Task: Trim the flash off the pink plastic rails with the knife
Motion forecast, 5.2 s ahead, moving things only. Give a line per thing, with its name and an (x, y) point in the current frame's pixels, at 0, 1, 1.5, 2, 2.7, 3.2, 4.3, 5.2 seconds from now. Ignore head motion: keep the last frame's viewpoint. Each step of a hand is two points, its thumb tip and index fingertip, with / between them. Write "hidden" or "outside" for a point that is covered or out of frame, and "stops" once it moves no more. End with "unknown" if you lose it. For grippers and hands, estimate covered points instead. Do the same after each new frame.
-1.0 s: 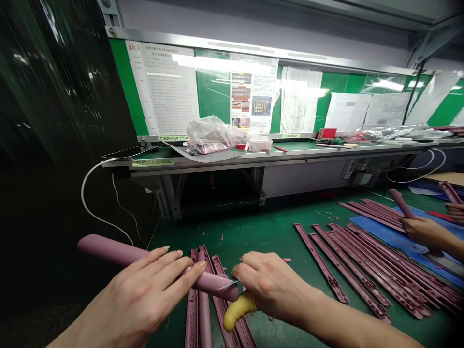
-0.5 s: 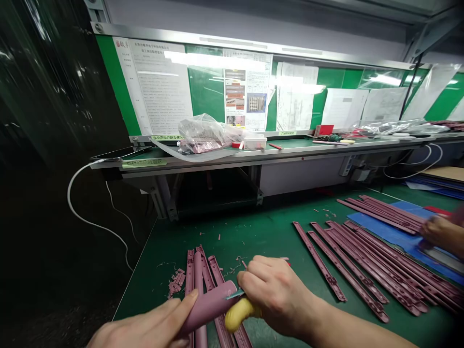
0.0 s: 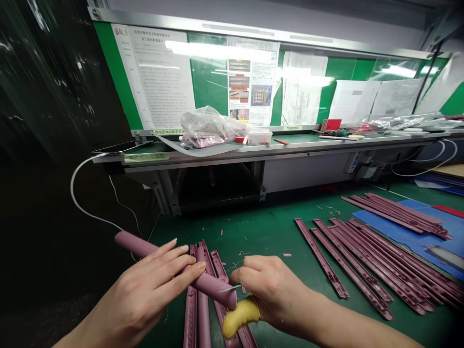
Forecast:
red-handled trimming knife: (241, 285) (241, 250) (232, 248) (234, 244) (237, 239) (216, 303) (258, 287) (254, 315)
pink plastic rail: (178, 271) hidden hidden (193, 273) (213, 284) (211, 291) (189, 308) (148, 255)
right hand: (232, 334)/(239, 290) (244, 258)/(231, 251) (223, 259)/(241, 265) unknown

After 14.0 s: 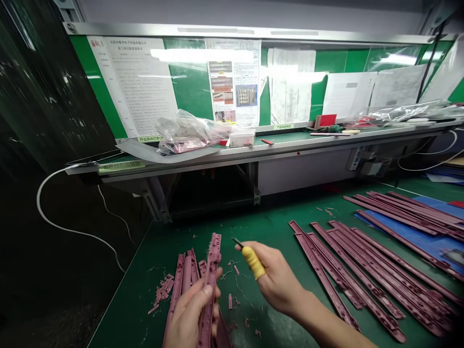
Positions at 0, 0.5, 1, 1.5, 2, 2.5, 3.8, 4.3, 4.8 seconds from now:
red-handled trimming knife: (241, 246) (232, 258) (243, 256) (254, 255) (247, 248) (238, 233) (228, 271) outside outside
pink plastic rail: (208, 300) (218, 310) (197, 297) (225, 313) (221, 318) (211, 307) (213, 308) (132, 306) outside
left hand: (216, 279)/(217, 269) (218, 287)/(220, 275) (201, 244)/(206, 239) (233, 307)/(223, 267) (218, 320)/(226, 263) (213, 274)/(218, 268) (212, 297)/(203, 281) (126, 328)/(144, 286) unknown
right hand: (246, 250)/(238, 246) (218, 272)/(240, 272) (235, 333)/(222, 331) (237, 254)/(238, 231) (230, 248)/(227, 235) (236, 248)/(228, 238) (215, 278)/(232, 292) outside outside

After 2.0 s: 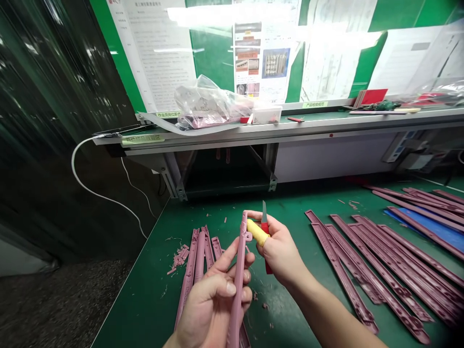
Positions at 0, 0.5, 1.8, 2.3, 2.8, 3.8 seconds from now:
red-handled trimming knife: (265, 229) (257, 213) (246, 248) (230, 333) (215, 347) (277, 294)
pink plastic rail: (238, 288) (226, 277) (229, 278) (157, 265) outside (210, 257)
left hand: (235, 289)/(243, 240) (229, 248)/(233, 244) (229, 269)/(219, 253) (152, 282)/(166, 249) outside/(142, 311) (221, 283)/(248, 271)
right hand: (248, 226)/(245, 214) (254, 227)/(246, 217) (235, 252)/(248, 267) (236, 341)/(226, 328) outside (269, 331)/(271, 300)

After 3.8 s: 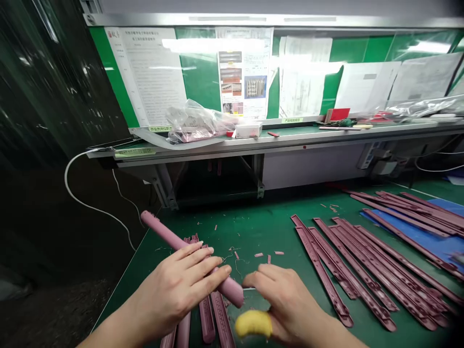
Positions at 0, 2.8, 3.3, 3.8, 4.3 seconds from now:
red-handled trimming knife: (253, 288) (240, 342) (231, 305) (305, 275) (252, 254)
pink plastic rail: (194, 259) (197, 262) (209, 262) (286, 256) (300, 249)
pink plastic rail: hidden hidden hidden (211, 299) (226, 284)
left hand: (205, 282)/(229, 270) (203, 243)/(209, 234) (225, 246)/(221, 234) (219, 258)/(216, 253) (228, 270)/(231, 262)
right hand: (243, 318)/(249, 295) outside (236, 312)/(228, 299) (302, 281)/(299, 274) (268, 269)/(249, 254)

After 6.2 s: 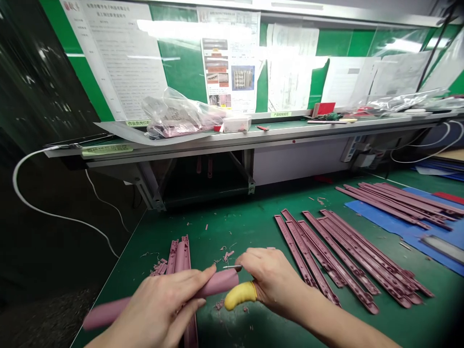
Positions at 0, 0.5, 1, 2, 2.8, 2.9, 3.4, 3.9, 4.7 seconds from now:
red-handled trimming knife: (238, 268) (245, 282) (254, 244) hidden (219, 334) outside (235, 240) (249, 279) (238, 279)
pink plastic rail: (165, 298) (188, 292) (208, 287) (189, 276) (213, 295) (202, 285) (216, 294) (183, 291) (119, 257)
right hand: (230, 310)/(241, 277) (247, 277)/(251, 287) (254, 255)/(240, 246) outside/(231, 346) outside/(227, 344) outside (217, 276)/(236, 253) (248, 283)/(236, 273) (232, 291)/(229, 299)

